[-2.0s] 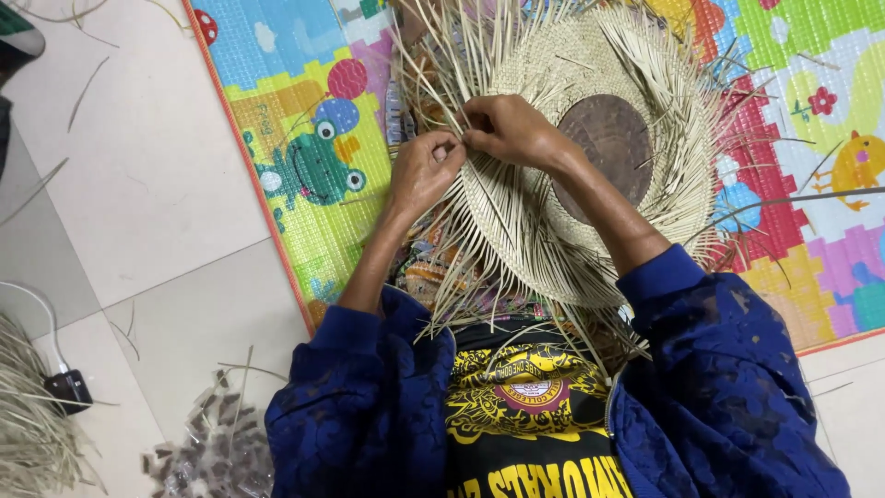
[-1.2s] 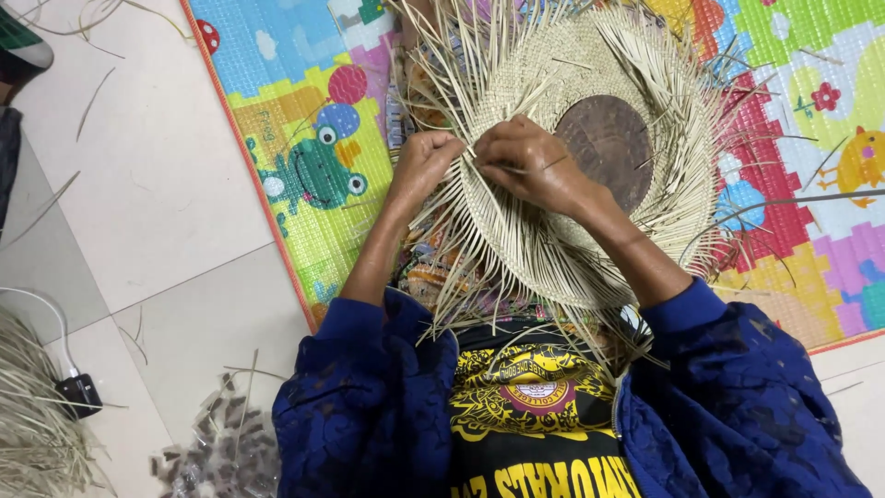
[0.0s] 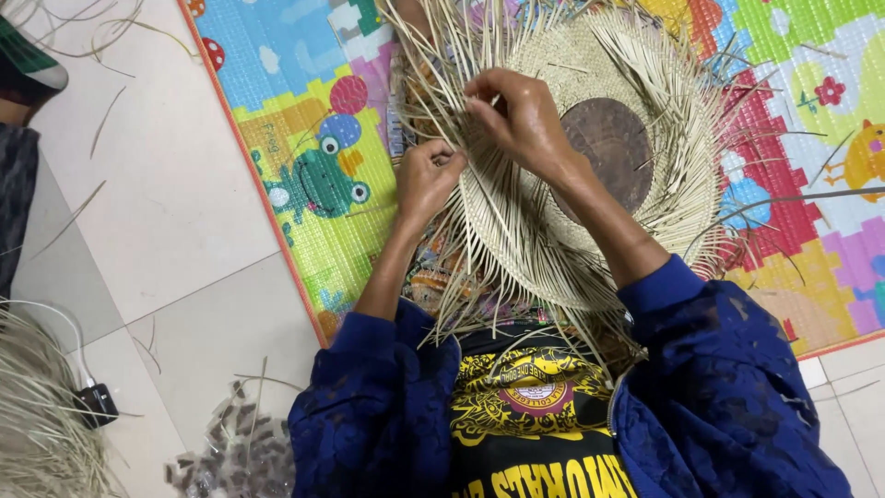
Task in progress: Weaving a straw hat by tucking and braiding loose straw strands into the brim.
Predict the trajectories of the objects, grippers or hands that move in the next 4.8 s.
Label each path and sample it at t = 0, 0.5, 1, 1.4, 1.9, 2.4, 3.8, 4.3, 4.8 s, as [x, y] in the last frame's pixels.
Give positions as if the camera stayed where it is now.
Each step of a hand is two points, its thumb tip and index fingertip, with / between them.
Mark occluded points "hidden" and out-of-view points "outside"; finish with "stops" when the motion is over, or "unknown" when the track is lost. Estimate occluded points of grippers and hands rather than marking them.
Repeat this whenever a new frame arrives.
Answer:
left hand: [463, 156]/[459, 166] [458, 146]/[458, 144] [468, 149]/[446, 131] [468, 162]/[445, 136] [476, 154]/[447, 132] [475, 156]/[448, 124] [467, 162]/[428, 105] [440, 168]/[421, 94] [472, 158]/[398, 94]
right hand: [469, 102]/[469, 98] [475, 160]/[476, 153] [535, 107]/[483, 145] [479, 146]/[466, 142] [502, 141]/[491, 134] [489, 150]/[477, 140] [488, 155]/[476, 145] [484, 154]/[465, 140] [492, 164]/[486, 160]

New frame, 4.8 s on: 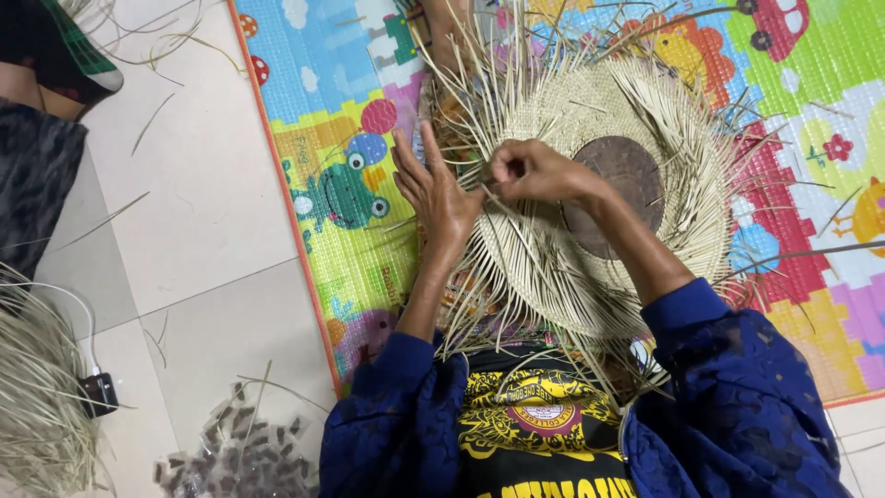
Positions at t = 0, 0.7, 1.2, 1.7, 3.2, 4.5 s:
left hand: [486, 185]/[422, 122] [404, 157]/[398, 163] [472, 185]/[469, 178] [473, 194]/[474, 186] [479, 189]/[479, 182] [474, 183]/[477, 184]
right hand: [505, 190]/[500, 187] [484, 176]/[487, 167] [484, 168]/[483, 162] [481, 166]/[480, 165] [506, 172]/[506, 165] [485, 177]/[488, 168]

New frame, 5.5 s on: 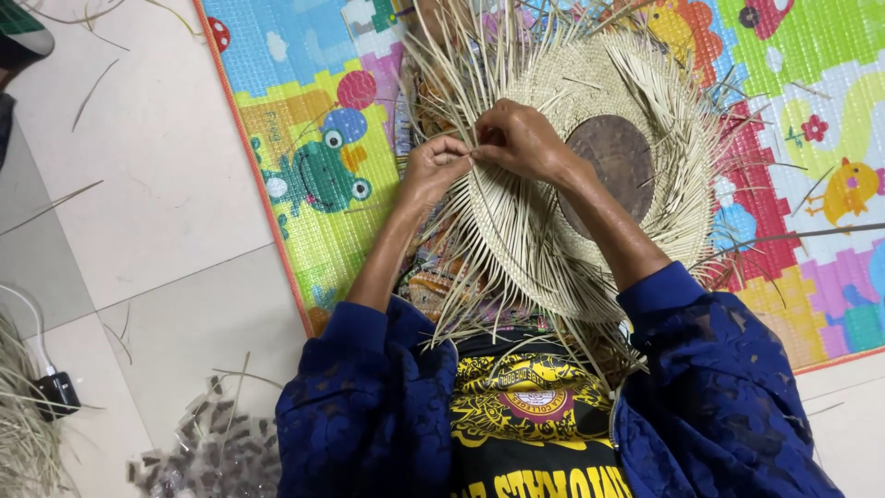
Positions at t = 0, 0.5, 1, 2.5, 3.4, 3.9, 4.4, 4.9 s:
woven straw hat with a wooden form: [589, 176] [585, 169] [587, 172] [602, 178] [601, 185] [598, 186] [604, 187] [607, 191]
left hand: [471, 160]/[469, 148] [465, 145]/[468, 150] [472, 152]/[468, 150] [491, 201]/[465, 185] [501, 173]/[469, 156] [487, 186]/[470, 179] [501, 191]/[479, 180] [494, 204]/[476, 202]
right hand: [478, 151]/[480, 139] [482, 160]/[483, 156] [482, 114]/[486, 111] [582, 157]/[596, 118] [594, 158]/[619, 121] [491, 228]/[485, 214] [508, 196]/[499, 168] [509, 203]/[495, 190]

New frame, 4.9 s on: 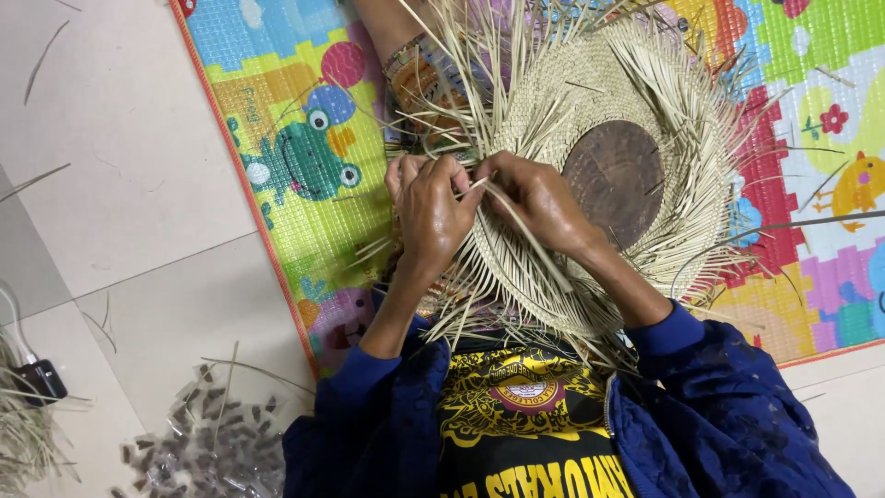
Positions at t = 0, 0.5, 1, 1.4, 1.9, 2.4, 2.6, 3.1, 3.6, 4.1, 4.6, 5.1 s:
left hand: [479, 189]/[459, 188] [476, 181]/[464, 178] [466, 180]/[467, 181] [461, 178]/[460, 184] [456, 176]/[462, 178] [466, 186]/[460, 194] [468, 177]/[469, 180] [465, 174]/[471, 177] [465, 172]/[468, 173] [461, 165]/[463, 179] [463, 174]/[461, 180] [472, 166]/[464, 163]
right hand: [494, 189]/[479, 175] [514, 186]/[503, 167] [477, 179]/[480, 171] [475, 195]/[473, 189] [484, 187]/[493, 186] [512, 132]/[517, 132] [493, 169]/[479, 170] [481, 186]/[478, 186] [478, 165]/[480, 155] [482, 188]/[478, 184] [472, 131]/[467, 133] [486, 165]/[487, 155]

